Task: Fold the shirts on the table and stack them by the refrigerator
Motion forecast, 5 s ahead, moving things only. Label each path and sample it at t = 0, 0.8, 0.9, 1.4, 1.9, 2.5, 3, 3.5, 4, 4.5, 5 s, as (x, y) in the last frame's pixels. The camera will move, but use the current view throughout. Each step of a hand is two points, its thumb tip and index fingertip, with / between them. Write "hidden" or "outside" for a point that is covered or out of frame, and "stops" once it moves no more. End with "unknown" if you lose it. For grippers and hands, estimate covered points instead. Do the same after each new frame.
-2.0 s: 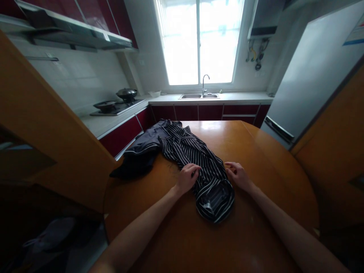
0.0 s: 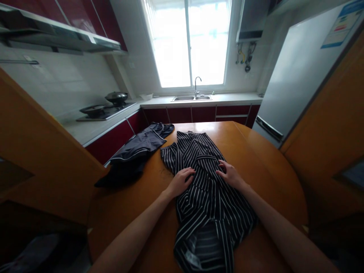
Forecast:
black shirt with white stripes: (205, 176) (210, 179) (210, 179) (209, 176) (203, 175) (210, 173) (206, 171) (207, 171) (212, 180) (214, 181) (212, 184)
left hand: (192, 177)/(197, 173) (193, 179)/(198, 174) (193, 178)/(197, 174) (188, 175)/(191, 172) (166, 172)/(172, 164) (167, 169)/(168, 167) (177, 173)/(171, 167) (172, 200)/(171, 188) (195, 242)/(207, 232) (204, 256)/(210, 252) outside
right hand: (217, 171)/(218, 160) (247, 159)/(242, 157) (261, 158)/(256, 155) (245, 161)/(248, 155) (235, 168)/(235, 168) (252, 162)/(253, 158) (229, 165)/(231, 158) (233, 179)/(230, 175) (250, 258)/(239, 236) (264, 248)/(253, 249) (275, 265)/(267, 269)

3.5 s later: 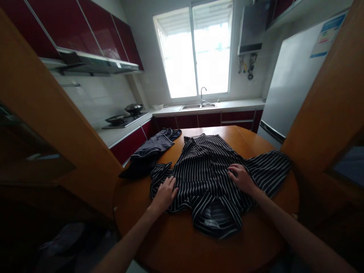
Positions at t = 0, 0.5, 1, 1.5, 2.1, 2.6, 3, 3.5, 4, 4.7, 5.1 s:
black shirt with white stripes: (207, 167) (210, 172) (211, 172) (209, 174) (209, 177) (210, 183) (209, 184) (211, 182) (211, 182) (212, 182) (215, 184)
left hand: (177, 190)/(177, 180) (195, 221)/(205, 213) (201, 230)/(206, 226) (212, 252)/(211, 247) (177, 173)/(175, 169) (164, 189)/(159, 194) (176, 147)/(176, 146) (178, 149)/(178, 147) (178, 146)/(177, 147) (179, 150)/(180, 150) unknown
right hand: (230, 174)/(228, 171) (241, 237)/(232, 218) (251, 225)/(242, 226) (258, 236)/(251, 240) (242, 166)/(241, 163) (249, 173)/(254, 176) (230, 144)/(231, 142) (224, 142)/(223, 138) (229, 139)/(228, 139) (233, 140)/(233, 140) (234, 137)/(234, 138)

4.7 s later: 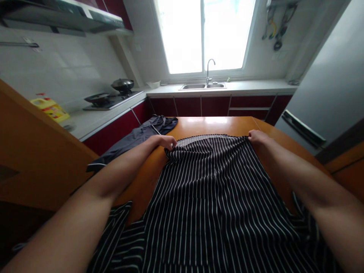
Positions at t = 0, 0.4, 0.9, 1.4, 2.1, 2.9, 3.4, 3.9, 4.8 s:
black shirt with white stripes: (215, 199) (218, 196) (215, 183) (214, 180) (218, 196) (210, 219) (208, 208) (209, 204) (210, 198)
right hand: (248, 139)/(248, 139) (250, 136)/(251, 136) (252, 126)/(255, 124) (235, 161)/(232, 154) outside (222, 185)/(222, 172) (247, 147)/(250, 145) unknown

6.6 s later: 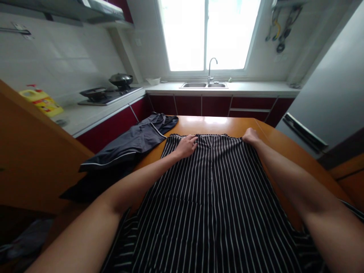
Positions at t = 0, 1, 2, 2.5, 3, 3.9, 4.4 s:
left hand: (196, 143)/(197, 137) (175, 139)/(170, 132) (173, 139)/(170, 135) (174, 134)/(170, 135) (169, 134)/(169, 132) (205, 140)/(205, 137) (206, 137)/(206, 136)
right hand: (241, 135)/(246, 133) (221, 143)/(224, 139) stops

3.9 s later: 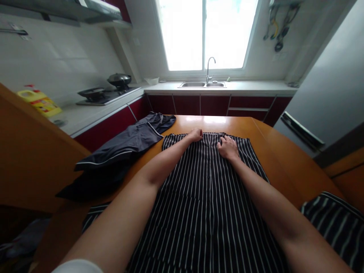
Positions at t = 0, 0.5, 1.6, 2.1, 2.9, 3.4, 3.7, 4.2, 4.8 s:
left hand: (201, 139)/(202, 137) (203, 136)/(202, 135) (184, 139)/(186, 129) (171, 141)/(168, 139) (168, 135)/(168, 135) (185, 143)/(180, 138) (174, 138)/(170, 133) (167, 153)/(163, 152) (182, 150)/(178, 143)
right hand: (218, 143)/(220, 138) (218, 143)/(220, 138) (204, 148)/(203, 141) (203, 148)/(203, 141) unknown

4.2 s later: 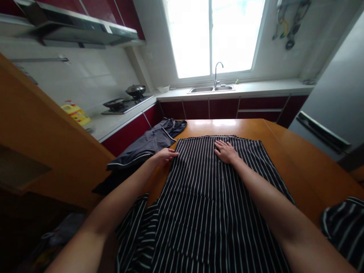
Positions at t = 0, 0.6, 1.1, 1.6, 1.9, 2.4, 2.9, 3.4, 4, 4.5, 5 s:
left hand: (181, 154)/(177, 154) (195, 152)/(191, 145) (187, 145)/(181, 140) (203, 148)/(205, 143) (214, 151)/(212, 144) unknown
right hand: (215, 150)/(214, 143) (215, 150)/(214, 143) (215, 150)/(214, 143) (215, 150)/(214, 142) (215, 149)/(214, 141) (239, 141)/(241, 133) (251, 143)/(254, 137) (253, 161)/(257, 152) (225, 221)/(222, 196) (226, 226)/(223, 202) (225, 227)/(222, 204)

